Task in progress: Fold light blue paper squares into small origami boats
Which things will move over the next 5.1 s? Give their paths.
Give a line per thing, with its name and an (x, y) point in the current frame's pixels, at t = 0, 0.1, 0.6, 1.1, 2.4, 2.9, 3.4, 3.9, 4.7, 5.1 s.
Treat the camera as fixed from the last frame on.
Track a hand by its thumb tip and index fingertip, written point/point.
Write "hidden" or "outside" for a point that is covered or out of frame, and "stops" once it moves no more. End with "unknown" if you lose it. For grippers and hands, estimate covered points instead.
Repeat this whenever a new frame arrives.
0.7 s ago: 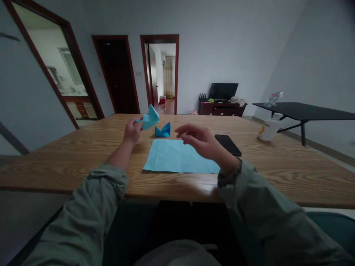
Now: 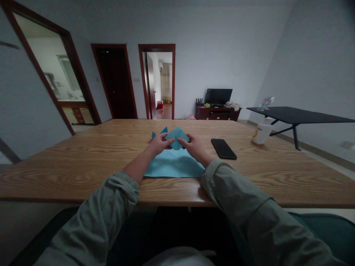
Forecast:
light blue folded origami paper: (177, 137) (177, 139) (174, 140) (175, 138) (173, 138) (175, 142) (176, 140) (175, 138) (175, 148) (174, 148)
left hand: (177, 139)/(175, 137) (177, 141)/(174, 139) (177, 141)/(175, 139) (175, 145)/(173, 130) (169, 133)/(169, 134) (176, 144)/(175, 135) (177, 144)/(172, 135) (169, 139)/(168, 139) (164, 154)/(167, 149) (163, 155)/(166, 150)
right hand: (178, 139)/(180, 140) (178, 140)/(179, 142) (173, 151)/(175, 133) (177, 145)/(178, 132) (180, 143)/(178, 132) (175, 145)/(174, 139) (177, 145)/(178, 137) (181, 141)/(186, 144) (191, 150)/(185, 148) (185, 151)/(184, 144)

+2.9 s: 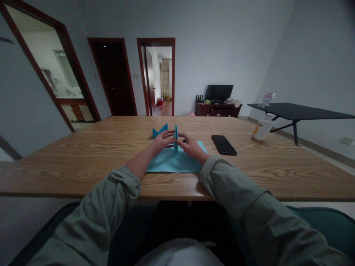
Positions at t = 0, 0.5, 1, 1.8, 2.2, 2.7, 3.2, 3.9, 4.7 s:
light blue folded origami paper: (176, 138) (176, 136) (176, 134) (175, 145) (174, 144) (174, 144) (174, 143) (175, 135) (183, 135)
left hand: (177, 140)/(176, 132) (178, 140)/(173, 131) (170, 135)/(169, 135) (164, 150)/(167, 146) (163, 151)/(166, 147) (163, 148)/(168, 141) (161, 146)/(163, 145) (160, 137)/(158, 137) (155, 133)/(156, 127)
right hand: (176, 141)/(174, 135) (177, 141)/(179, 133) (182, 138)/(186, 140) (192, 146)/(185, 144) (186, 147)/(184, 141) (186, 150)/(183, 139) (190, 147)/(187, 146) (193, 139)/(194, 139) (194, 131)/(195, 132)

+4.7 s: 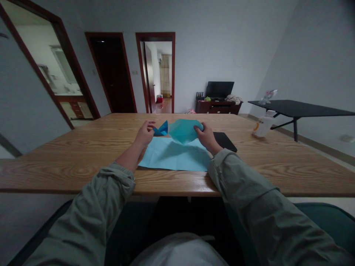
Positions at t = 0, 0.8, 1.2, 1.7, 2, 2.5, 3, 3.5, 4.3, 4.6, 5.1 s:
light blue folded origami paper: (184, 131) (175, 128) (170, 125) (173, 128) (174, 128) (176, 128) (178, 129) (180, 132) (181, 127) (181, 125) (176, 125)
left hand: (155, 130)/(156, 123) (168, 134)/(166, 130) (164, 129)/(161, 127) (171, 137)/(170, 131) (173, 143)/(172, 132) (171, 140)/(169, 132) (167, 136)/(167, 127) (173, 143)/(173, 136) (168, 130)/(170, 124) (159, 125)/(160, 119) (156, 126)/(157, 121)
right hand: (195, 127)/(196, 128) (187, 129)/(187, 129) (189, 130)/(192, 120) (176, 141)/(176, 128) (180, 137)/(178, 127) (188, 130)/(185, 127) (190, 126)/(187, 126) (191, 125)/(189, 125) (177, 132)/(175, 127) (191, 127)/(196, 126) (202, 121)/(202, 123)

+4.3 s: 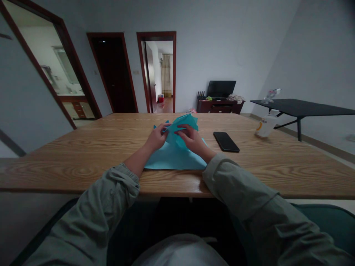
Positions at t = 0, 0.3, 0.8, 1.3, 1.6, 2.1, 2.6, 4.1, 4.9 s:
light blue folded origami paper: (183, 128) (183, 125) (178, 126) (179, 147) (181, 152) (179, 152) stops
left hand: (169, 131)/(171, 124) (160, 126)/(161, 120) (157, 126)/(158, 121) (156, 140)/(156, 138) (157, 147)/(160, 142) (149, 143)/(156, 142) (155, 140)/(154, 140) (150, 148)/(154, 142) (155, 150)/(153, 140)
right hand: (179, 133)/(177, 128) (192, 128)/(198, 126) (204, 122)/(203, 123) (220, 153)/(210, 148) (218, 165)/(212, 166) (215, 166)/(211, 165) (214, 165)/(210, 162) stops

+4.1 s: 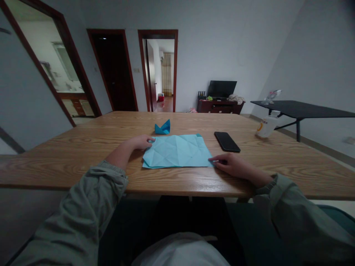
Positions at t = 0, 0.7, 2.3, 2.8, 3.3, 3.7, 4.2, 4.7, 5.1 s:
light blue folded origami paper: (177, 151) (178, 151) (178, 151) (179, 152) (169, 154) (181, 148) stops
left hand: (151, 146)/(155, 140) (156, 148)/(153, 139) (155, 149)/(153, 141) (155, 150)/(154, 139) (157, 142)/(156, 141) (155, 143)/(156, 139) (155, 144)/(156, 139) (156, 146)/(156, 139) (155, 148)/(155, 140)

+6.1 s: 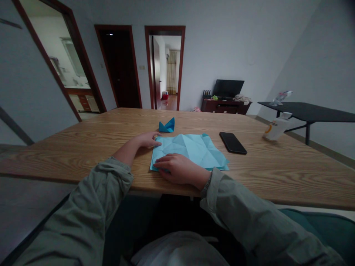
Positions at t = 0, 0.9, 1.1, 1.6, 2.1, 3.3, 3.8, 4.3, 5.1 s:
light blue folded origami paper: (189, 149) (188, 150) (187, 150) (187, 150) (196, 152) (196, 151) (189, 153) (184, 155) (183, 154)
left hand: (161, 145)/(161, 136) (163, 146)/(162, 135) (162, 146)/(162, 135) (160, 146)/(161, 136) (193, 141)/(191, 136) (190, 147)/(186, 139) unknown
right hand: (161, 172)/(154, 170) (156, 186)/(150, 169) (156, 184)/(150, 166) (156, 186)/(150, 170) (156, 189)/(151, 173) (159, 187)/(164, 183) (166, 128)/(169, 128) unknown

